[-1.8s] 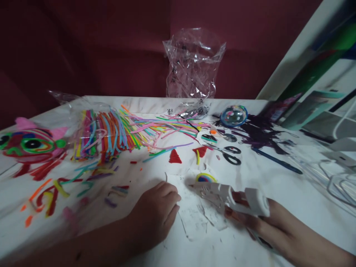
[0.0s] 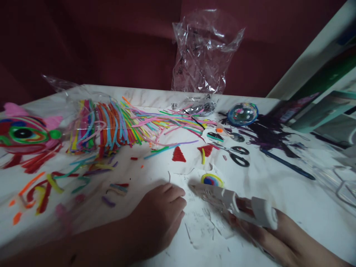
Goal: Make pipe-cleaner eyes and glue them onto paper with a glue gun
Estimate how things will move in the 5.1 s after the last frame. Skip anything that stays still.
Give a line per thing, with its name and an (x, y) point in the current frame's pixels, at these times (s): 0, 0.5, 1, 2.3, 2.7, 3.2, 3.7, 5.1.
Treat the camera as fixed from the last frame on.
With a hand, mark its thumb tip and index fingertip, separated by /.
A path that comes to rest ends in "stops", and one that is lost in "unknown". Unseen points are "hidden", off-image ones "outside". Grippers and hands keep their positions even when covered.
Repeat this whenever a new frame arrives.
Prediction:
white hot glue gun: (250, 211) (251, 212) (252, 213) (282, 198) (295, 184) (285, 198) (278, 208) (278, 208)
blue pipe-cleaner coil: hidden hidden hidden (167, 179) (172, 179) (175, 186) (181, 189) (188, 197)
left hand: (181, 210)/(187, 213) (182, 211)/(188, 213) (181, 210)/(188, 212) (167, 185)/(174, 180) (176, 182)/(175, 177) (176, 185)/(174, 186) (178, 191)/(177, 184) (184, 192)/(183, 197)
right hand: (242, 224)/(223, 206) (243, 227)/(224, 212) (244, 229)/(226, 212) (271, 210)/(256, 218) (275, 192)/(274, 206) unknown

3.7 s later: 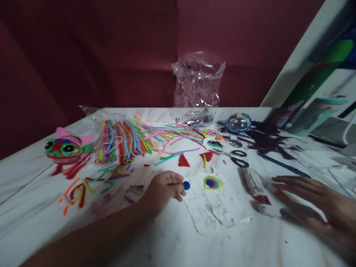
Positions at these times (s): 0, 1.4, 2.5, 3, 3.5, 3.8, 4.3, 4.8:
blue pipe-cleaner coil: (186, 185) (193, 191) (194, 187) (195, 187) (196, 185) (195, 186) (190, 187) (190, 187)
left hand: (184, 187)/(183, 182) (189, 188)/(188, 192) (192, 188)/(196, 192) (193, 188)/(196, 193) (188, 180)/(192, 181) (193, 190)/(198, 185) (192, 187)/(195, 182) (183, 167)/(178, 176)

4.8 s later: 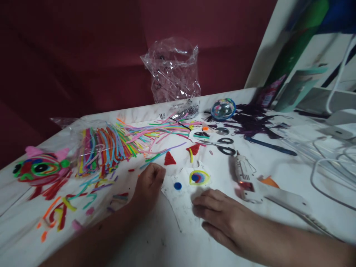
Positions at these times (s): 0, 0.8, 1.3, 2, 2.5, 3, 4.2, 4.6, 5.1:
white hot glue gun: (260, 190) (260, 190) (260, 190) (260, 190) (260, 190) (260, 190) hidden hidden (274, 172)
left hand: (163, 169)/(160, 179) (167, 172)/(164, 180) (172, 175)/(166, 191) (177, 194)/(169, 198) outside (210, 259)/(210, 251) (209, 259)/(191, 262) (208, 259)/(192, 262) (206, 254)/(191, 255)

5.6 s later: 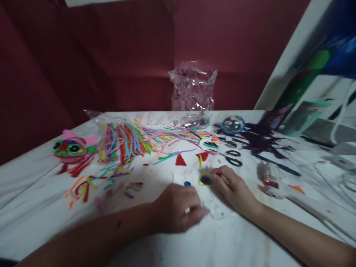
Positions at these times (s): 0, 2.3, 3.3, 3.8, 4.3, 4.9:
short yellow pipe-cleaner piece: hidden (122, 164) (188, 184) (159, 202) (171, 175) (179, 176)
short yellow pipe-cleaner piece: (200, 160) (200, 160) (200, 160) (200, 160) (201, 160) (186, 181)
left hand: (207, 206)/(194, 215) (125, 162)/(123, 169) (200, 176)/(191, 179) (174, 187)/(167, 190) (178, 168)/(175, 173) (180, 178)/(175, 187)
right hand: (214, 175)/(212, 178) (222, 166)/(220, 170) (224, 165)/(220, 168) (224, 165)/(221, 169) (205, 164)/(209, 168) (182, 178)/(191, 186)

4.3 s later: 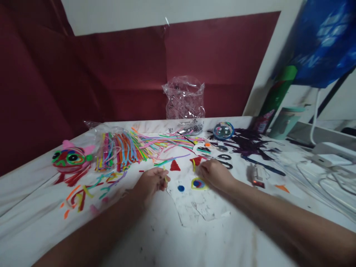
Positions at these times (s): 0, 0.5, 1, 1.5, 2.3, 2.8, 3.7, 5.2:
short yellow pipe-cleaner piece: (166, 180) (165, 180) (168, 185) (169, 205) (168, 190) (142, 179) stops
short yellow pipe-cleaner piece: (194, 165) (177, 185) (174, 189) (174, 202) (176, 191) hidden hidden hidden
left hand: (171, 173)/(168, 178) (172, 181)/(168, 191) (175, 188)/(171, 193) (177, 195)/(177, 202) (174, 196)/(171, 200) (151, 176)/(150, 179) (153, 190)/(155, 192) (142, 187)/(145, 193)
right hand: (198, 168)/(201, 172) (173, 181)/(183, 189) (171, 189)/(182, 197) (173, 186)/(176, 193) (176, 187)/(183, 194) (179, 179)/(181, 182) (188, 163)/(188, 167) (188, 167)/(186, 169)

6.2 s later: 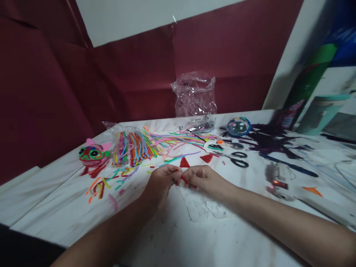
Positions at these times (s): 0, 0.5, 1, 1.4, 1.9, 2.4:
short red pipe-cleaner piece: (182, 178) (184, 181) (186, 188) (184, 184) (184, 182) (183, 180)
left hand: (184, 172)/(180, 174) (182, 176)/(180, 182) (185, 179)/(178, 189) (183, 177)/(180, 187) (181, 174)/(179, 185) (180, 175)/(176, 184)
right hand: (184, 179)/(185, 186) (182, 181)/(186, 190) (186, 188)/(188, 196) (184, 185)/(185, 192) (185, 185)/(186, 192) (184, 182)/(187, 190)

